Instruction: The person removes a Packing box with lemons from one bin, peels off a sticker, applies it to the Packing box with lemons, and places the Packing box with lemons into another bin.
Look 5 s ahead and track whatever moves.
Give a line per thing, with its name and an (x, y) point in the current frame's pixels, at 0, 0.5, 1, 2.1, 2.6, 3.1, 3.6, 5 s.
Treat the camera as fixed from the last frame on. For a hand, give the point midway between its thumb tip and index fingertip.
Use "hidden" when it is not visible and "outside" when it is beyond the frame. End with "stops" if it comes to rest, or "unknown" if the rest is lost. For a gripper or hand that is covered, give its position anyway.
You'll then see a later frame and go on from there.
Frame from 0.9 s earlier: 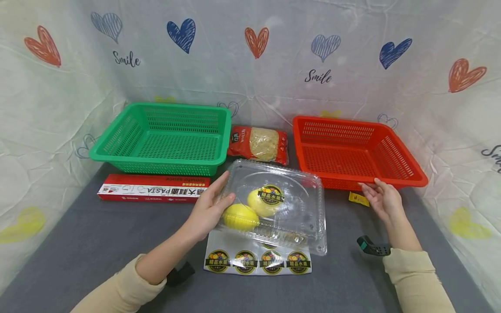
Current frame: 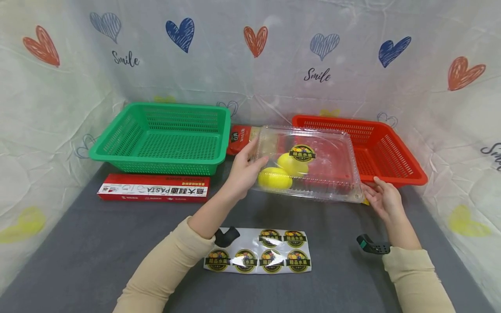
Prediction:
clear plastic box with lemons: (306, 164) (323, 150) (331, 144) (349, 144) (344, 147) (345, 150) (337, 150) (344, 154)
left hand: (262, 145) (278, 134) (286, 129) (310, 129) (312, 133) (314, 137) (318, 140) (324, 156)

